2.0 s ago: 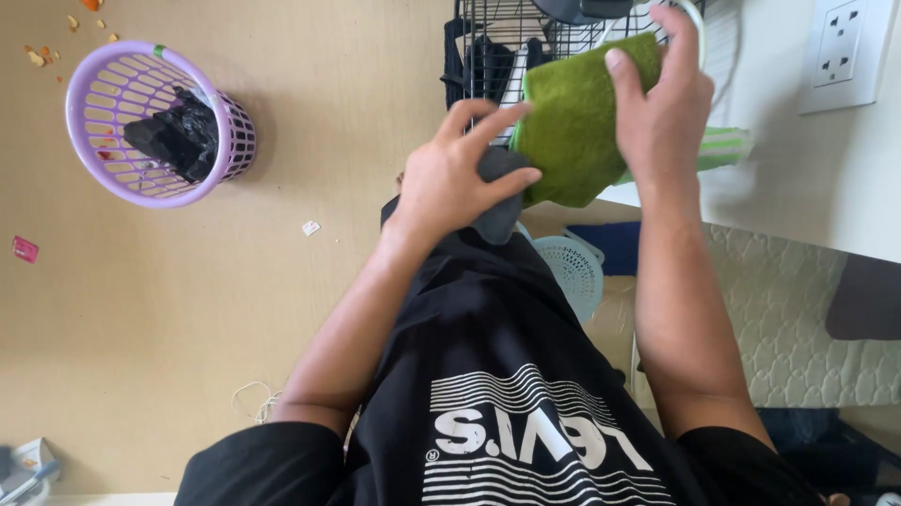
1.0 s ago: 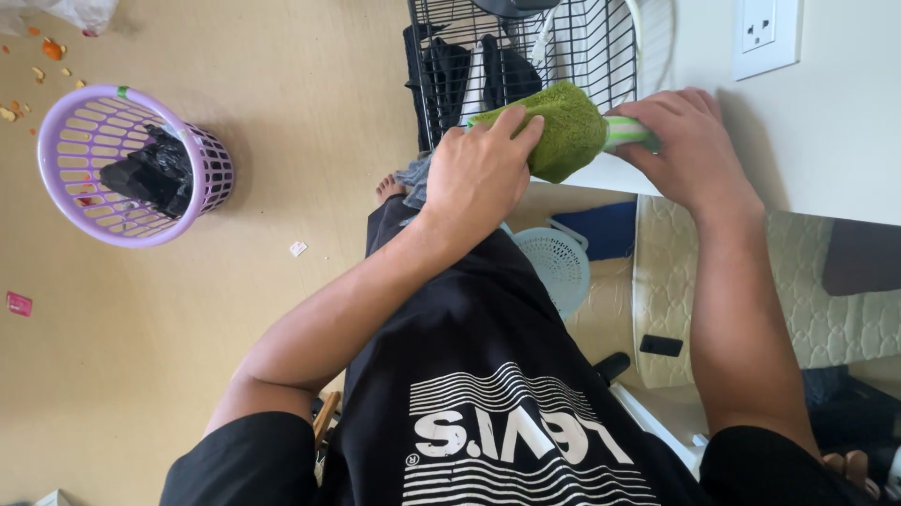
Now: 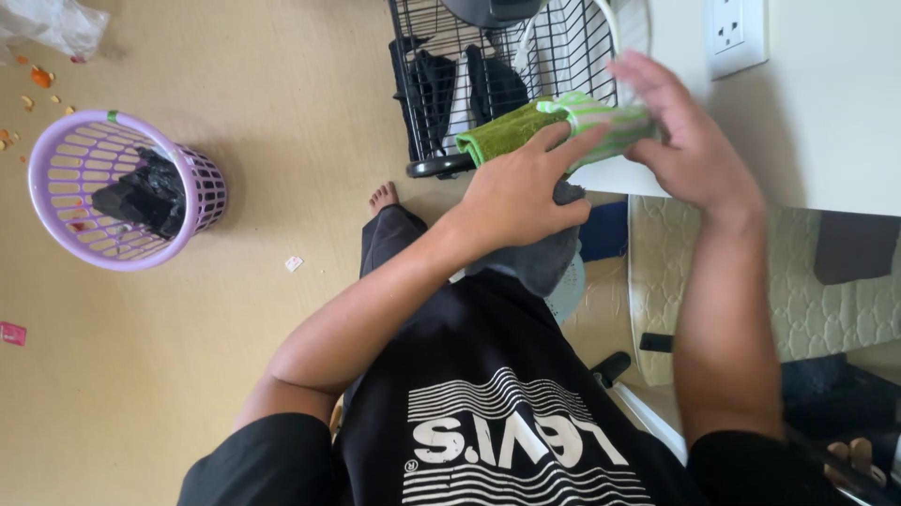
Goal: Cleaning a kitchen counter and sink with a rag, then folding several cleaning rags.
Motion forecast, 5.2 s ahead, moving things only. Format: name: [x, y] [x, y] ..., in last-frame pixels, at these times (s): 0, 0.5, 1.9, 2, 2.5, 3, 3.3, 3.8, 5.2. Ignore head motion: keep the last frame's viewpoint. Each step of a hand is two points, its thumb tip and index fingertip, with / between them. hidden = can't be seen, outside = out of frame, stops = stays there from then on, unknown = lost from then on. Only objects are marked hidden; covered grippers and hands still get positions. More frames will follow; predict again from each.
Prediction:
olive green rag: [510, 132] [510, 132] [510, 132] [510, 132] [510, 132] [510, 132] [510, 132] [510, 132] [532, 123]
green and white striped rag: [602, 124] [617, 132] [594, 122] [599, 123] [615, 119] [634, 57] [622, 121] [618, 129] [613, 123]
dark gray rag: [535, 250] [557, 245] [529, 235] [534, 230] [547, 228] [569, 191] [526, 228] [544, 248] [499, 233]
left hand: [581, 211]/[612, 128] [591, 189]/[593, 136] [569, 180]/[558, 121] [582, 173]/[566, 111] [589, 174]/[596, 109] [617, 114]/[595, 43] [585, 179]/[605, 90] [588, 208]/[590, 141] [526, 198]/[542, 125]
right hand: [622, 156]/[610, 71] [662, 135]/[626, 126] [571, 166]/[594, 113] [583, 144]/[591, 105] [595, 155]/[634, 101] [684, 100]/[696, 57] [579, 181]/[586, 148] [667, 138]/[662, 128] [584, 144]/[586, 108]

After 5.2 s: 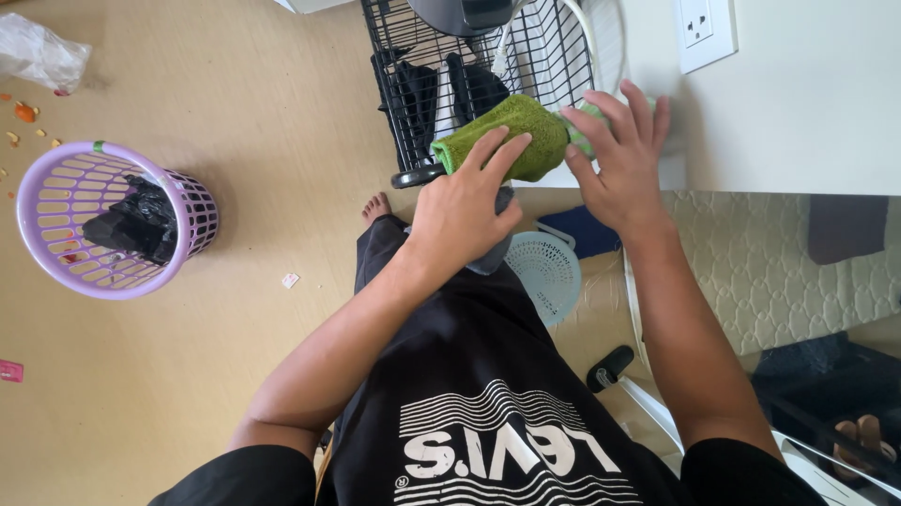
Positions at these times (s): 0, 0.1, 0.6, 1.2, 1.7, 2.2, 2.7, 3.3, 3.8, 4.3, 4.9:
olive green rag: [512, 134] [512, 132] [514, 133] [519, 161] [548, 136] [435, 174] stops
green and white striped rag: [594, 126] [600, 125] [601, 122] [623, 121] stops
dark gray rag: [490, 242] [491, 243] [487, 243] [451, 229] [472, 221] [470, 214] [482, 198] [435, 228] [408, 178] [350, 180] [220, 178]
left hand: [514, 205]/[524, 134] [509, 205]/[520, 134] [509, 202]/[530, 140] [472, 176]/[471, 129] [497, 162]/[496, 108] [483, 159]/[467, 129] [447, 199]/[428, 147] [436, 273]/[422, 207] [465, 249]/[381, 190] [287, 191]/[298, 155] [36, 172]/[36, 141]
right hand: [567, 148]/[566, 114] [561, 155]/[556, 115] [579, 151]/[603, 115] [564, 158]/[565, 161] [589, 152]/[603, 146] [587, 193]/[567, 202] [504, 217]/[516, 167] [424, 198]/[420, 118] [376, 181]/[393, 108] [378, 176]/[359, 94] [351, 115]/[379, 61]

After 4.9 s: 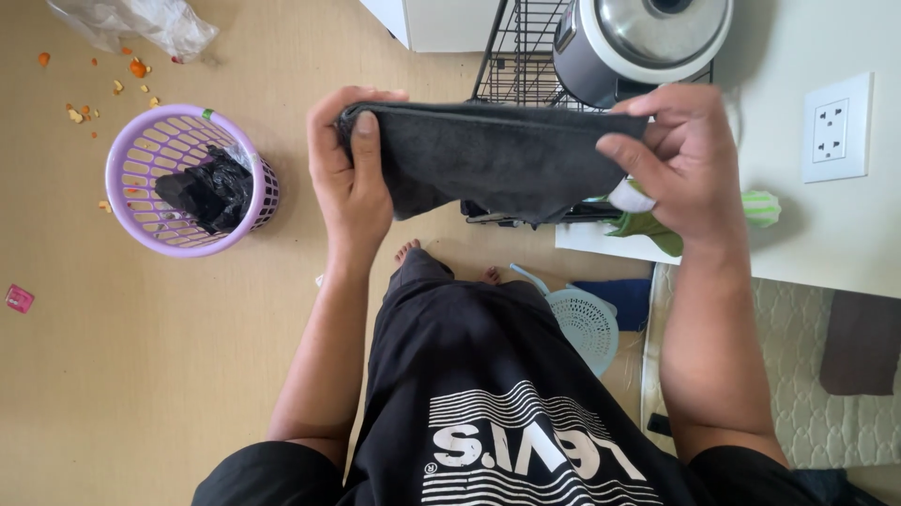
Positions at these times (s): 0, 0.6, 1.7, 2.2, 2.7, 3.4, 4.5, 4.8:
dark gray rag: [493, 157] [487, 151] [473, 116] [455, 145] [466, 131] [465, 105] [451, 116] [458, 112]
left hand: [365, 114]/[368, 91] [375, 94]/[364, 88] [366, 89]/[349, 69] [358, 123]/[355, 93] [450, 148]/[446, 125] [445, 141]/[443, 117] [436, 149]/[433, 128] [442, 150]/[440, 132]
right hand: [618, 136]/[656, 102] [607, 174]/[622, 159] [583, 110]/[584, 80] [567, 133]/[563, 122] [463, 157]/[463, 136] [454, 145]/[468, 115] [450, 148]/[467, 115] [458, 149]/[483, 111]

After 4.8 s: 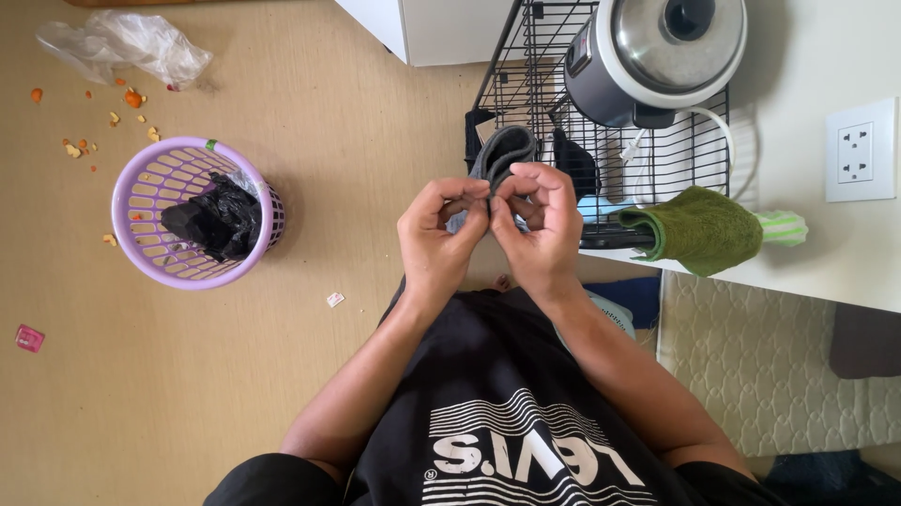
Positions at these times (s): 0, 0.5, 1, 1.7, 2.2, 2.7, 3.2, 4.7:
olive green rag: [700, 231] [700, 231] [700, 231] [700, 231] [700, 231] [700, 231] [699, 226] [736, 217]
dark gray rag: [496, 166] [491, 167] [511, 217] [600, 220] [609, 233] [635, 234] [648, 231] [656, 236]
left hand: [480, 203]/[477, 186] [482, 208]/[470, 182] [448, 228]/[453, 207] [606, 173]/[613, 168] [586, 172]/[560, 155] [651, 257]/[667, 205] [659, 264]/[654, 209] [644, 252]/[650, 217]
right hand: [496, 201]/[522, 166] [503, 215]/[513, 166] [517, 232]/[529, 191] [588, 292]/[580, 267] [625, 277]/[616, 261] [672, 308]/[670, 288] [686, 247]/[717, 212] [657, 270]/[674, 214]

